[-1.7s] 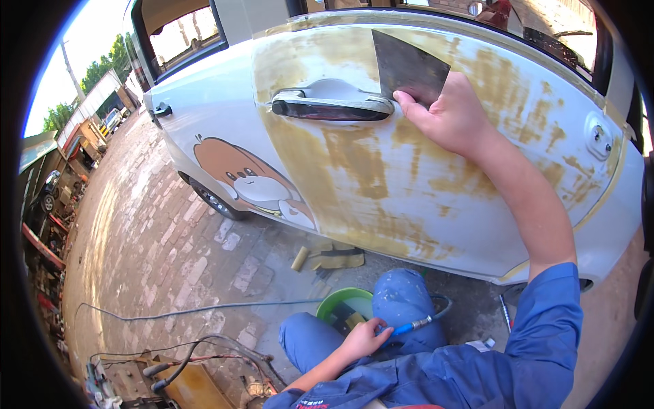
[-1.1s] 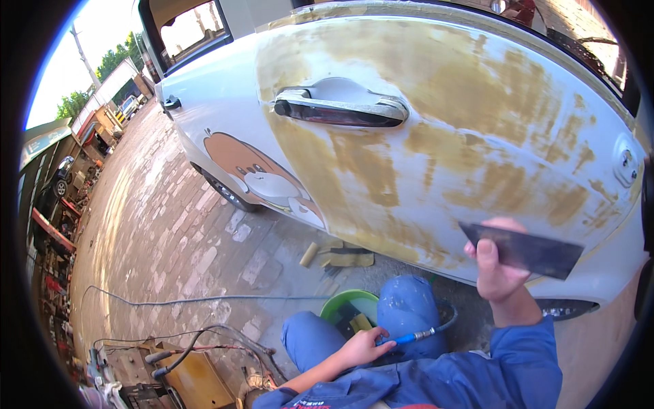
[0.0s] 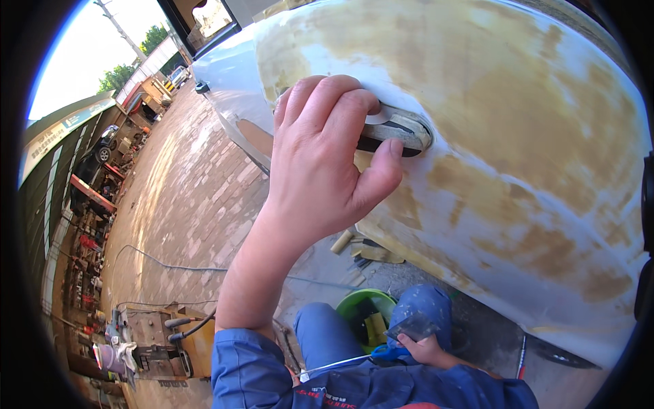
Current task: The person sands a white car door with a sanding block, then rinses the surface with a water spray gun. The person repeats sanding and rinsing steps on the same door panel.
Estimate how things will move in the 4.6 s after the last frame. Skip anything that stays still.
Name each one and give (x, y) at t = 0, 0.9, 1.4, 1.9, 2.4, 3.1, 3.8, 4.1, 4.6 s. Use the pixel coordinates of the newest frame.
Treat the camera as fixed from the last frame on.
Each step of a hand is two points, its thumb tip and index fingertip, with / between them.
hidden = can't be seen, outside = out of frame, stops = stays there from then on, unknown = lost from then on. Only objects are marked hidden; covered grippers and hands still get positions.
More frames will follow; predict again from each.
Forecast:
flat metal scraper blade: (414, 327) (415, 321) (434, 313) (518, 298) (516, 69) (507, 78) (512, 85) (507, 88) (494, 83)
blue spray gun with long nozzle and hose: (388, 351) (388, 350) (394, 349) (409, 351) stops
left hand: (396, 145)/(385, 107) (410, 107)/(387, 95) (411, 326)/(406, 308) (402, 357)/(399, 349) (401, 358)/(397, 350) (400, 358)/(395, 350) stops
right hand: (400, 336)/(397, 336) (398, 333)/(397, 332) (416, 320)/(415, 318) (467, 276)/(476, 265) (466, 101)/(474, 93) (452, 99)/(460, 97) (457, 104)/(464, 101) (454, 108)/(460, 106) (443, 107)/(448, 110)

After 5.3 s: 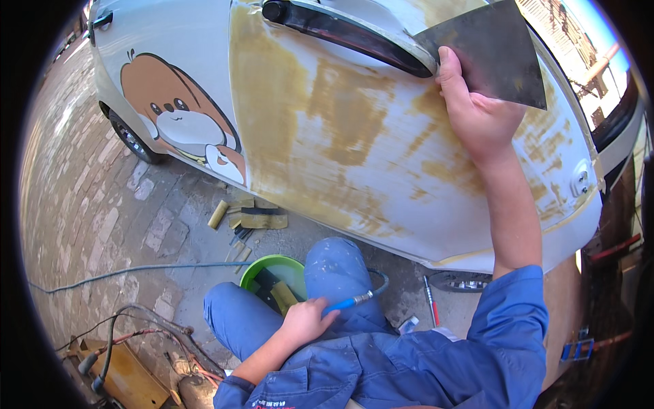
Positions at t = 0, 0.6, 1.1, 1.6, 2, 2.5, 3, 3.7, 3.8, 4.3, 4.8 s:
flat metal scraper blade: (486, 54) (484, 57) (480, 49) (478, 45) (481, 57) (479, 53) (477, 47) (474, 48) (475, 53) (473, 58) (506, 71)
right hand: (441, 53)/(444, 56) (444, 52)/(449, 51) (438, 54)/(444, 48) (438, 53)/(443, 49) (441, 54)/(445, 46) (441, 53)/(444, 47) (439, 55)/(445, 50) (441, 60)/(445, 56) (441, 61)/(445, 57) (443, 60)/(448, 55) (461, 59)/(458, 55)

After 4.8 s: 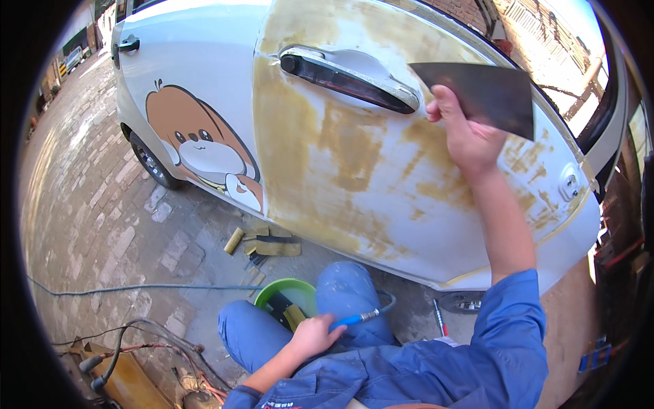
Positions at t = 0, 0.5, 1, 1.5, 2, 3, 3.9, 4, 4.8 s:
flat metal scraper blade: (480, 96) (385, 277) (357, 290) (357, 297) (361, 307) (167, 403) (245, 396) (245, 396) hidden
blue spray gun with long nozzle and hose: (345, 322) (343, 326) (342, 326) (338, 332) (335, 341) (348, 348) (385, 316) (392, 310) (386, 312)
left hand: (344, 329)/(332, 326) (344, 336)/(334, 327) (342, 333)/(336, 323) (337, 342)/(327, 328) (336, 312)/(333, 313) (174, 397)/(177, 397) (199, 358)/(198, 356) (204, 335)/(204, 330) (310, 311)/(293, 308)
right hand: (436, 93)/(434, 90) (373, 285)/(368, 279) (350, 298)/(341, 301) (346, 303)/(338, 303) (351, 307)/(341, 306) (356, 358)/(341, 340) (371, 332)/(369, 322) (375, 326)/(376, 319) (374, 327)/(378, 320)

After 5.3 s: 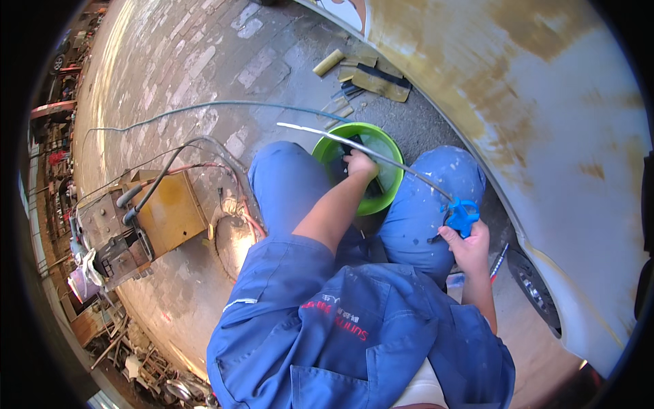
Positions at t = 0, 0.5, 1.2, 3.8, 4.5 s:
blue spray gun with long nozzle and hose: (461, 216) (453, 228) (459, 242) (459, 234) (474, 236)
folded yellow and black sandpaper: hidden hidden hidden (373, 120) (338, 74)
left hand: (373, 165)/(355, 156) (381, 153)/(376, 156) (349, 98)/(347, 112) (369, 112)/(386, 111) (341, 72)/(335, 59)
right hand: (439, 229)/(449, 223) (429, 243)/(439, 233) (432, 253)/(443, 241) (436, 246)/(446, 233) (450, 245)/(456, 238)

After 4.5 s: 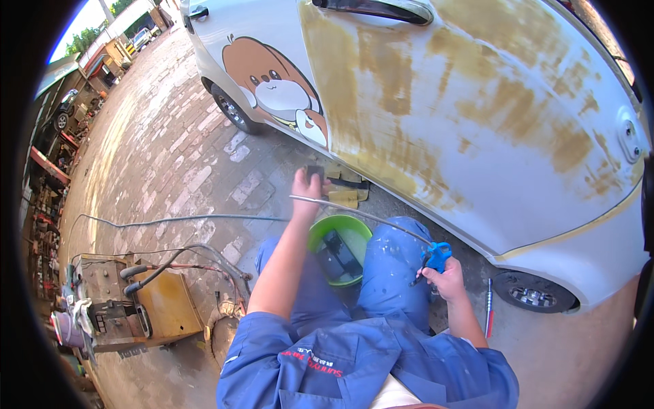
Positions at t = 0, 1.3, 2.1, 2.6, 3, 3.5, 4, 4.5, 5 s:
blue spray gun with long nozzle and hose: (437, 257) (397, 241) (395, 239) (396, 238) (396, 239) (397, 238) (397, 239) (391, 235) (397, 247)
folded yellow and black sandpaper: (315, 176) outside outside (411, 4) outside (404, 1) outside (363, 119) (410, 219)
left hand: (316, 174)/(312, 166) (395, 1)/outside (399, 1)/outside (419, 10)/outside (408, 4)/outside (410, 5)/outside (402, 2)/outside (369, 101)/(380, 93) (404, 237)/(406, 216)
right hand: (421, 270)/(425, 265) (392, 255)/(394, 254) (391, 254)/(393, 253) (391, 253)/(394, 253) (391, 253)/(394, 253) (393, 254)/(394, 254) (392, 255)/(394, 254) (388, 247)/(402, 226) (405, 225)/(399, 216)

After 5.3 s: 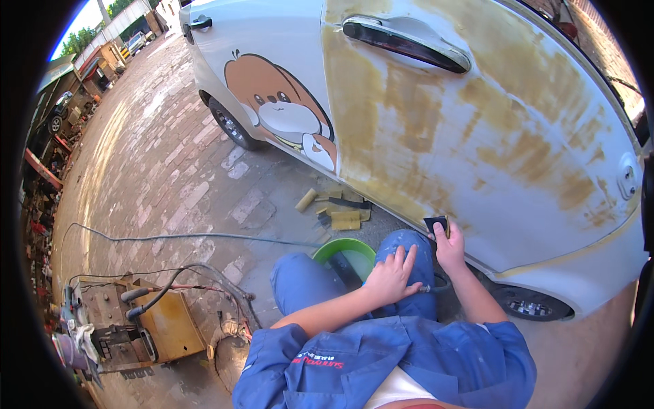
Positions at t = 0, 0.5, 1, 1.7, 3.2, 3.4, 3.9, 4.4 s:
folded yellow and black sandpaper: (436, 225) (474, 35) (473, 32) (466, 27) (476, 37) (482, 43) (477, 43) (490, 51)
left hand: (416, 283)/(409, 249) (423, 285)/(409, 269) (417, 287)/(408, 266) (416, 289)/(406, 270) (416, 291)/(403, 274) (416, 290)/(403, 274) stops
right hand: (436, 222)/(432, 220) (470, 40)/(472, 27) (466, 40)/(467, 26) (458, 38)/(466, 26) (463, 43)/(469, 35) (463, 44)/(469, 35) (468, 49)/(475, 40) (479, 55)/(486, 50)

